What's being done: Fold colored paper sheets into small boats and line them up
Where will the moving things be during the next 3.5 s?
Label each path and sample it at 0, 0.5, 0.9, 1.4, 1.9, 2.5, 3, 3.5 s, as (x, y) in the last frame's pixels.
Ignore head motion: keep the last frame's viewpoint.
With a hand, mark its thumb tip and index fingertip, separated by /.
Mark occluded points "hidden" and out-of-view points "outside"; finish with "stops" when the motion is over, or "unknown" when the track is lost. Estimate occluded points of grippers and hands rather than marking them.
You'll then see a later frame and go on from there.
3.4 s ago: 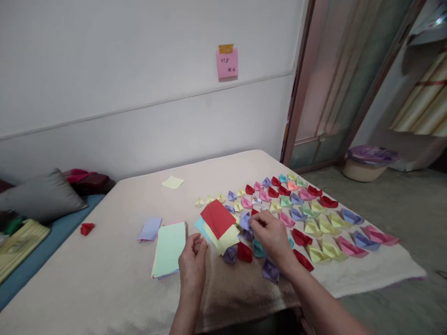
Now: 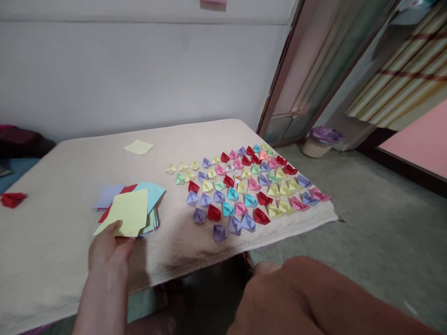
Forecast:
pale yellow paper sheet: (126, 212) (130, 215) (130, 209) (125, 217) (103, 212) (152, 206) (153, 197) (150, 197)
left hand: (121, 220)/(116, 214) (114, 216)/(94, 212) (148, 216)/(139, 209) (129, 218)/(132, 220) (84, 225)/(103, 209) (141, 217)/(145, 212) (139, 209)/(144, 216) (139, 212)/(132, 210)

